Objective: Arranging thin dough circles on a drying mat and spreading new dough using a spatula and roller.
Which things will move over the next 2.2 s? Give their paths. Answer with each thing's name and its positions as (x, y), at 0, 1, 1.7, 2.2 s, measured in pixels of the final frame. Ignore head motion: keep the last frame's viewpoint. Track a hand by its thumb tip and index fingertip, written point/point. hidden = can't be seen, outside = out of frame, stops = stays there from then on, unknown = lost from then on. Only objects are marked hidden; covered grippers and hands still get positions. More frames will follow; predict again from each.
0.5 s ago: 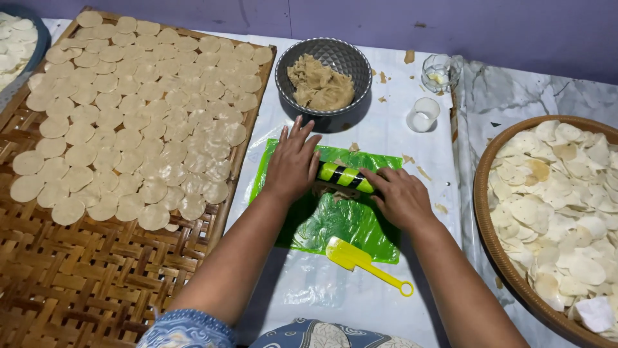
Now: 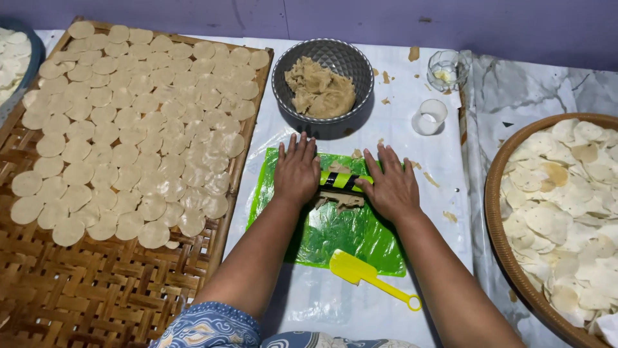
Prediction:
green and black striped rolling pin: (345, 182) (359, 188) stops
left hand: (317, 158)/(312, 140) (315, 170)/(326, 149) (321, 174)/(315, 157) (334, 173)/(325, 150)
right hand: (356, 175)/(366, 151) (336, 237)/(336, 195) (376, 188)/(389, 167) (375, 183)/(390, 159)

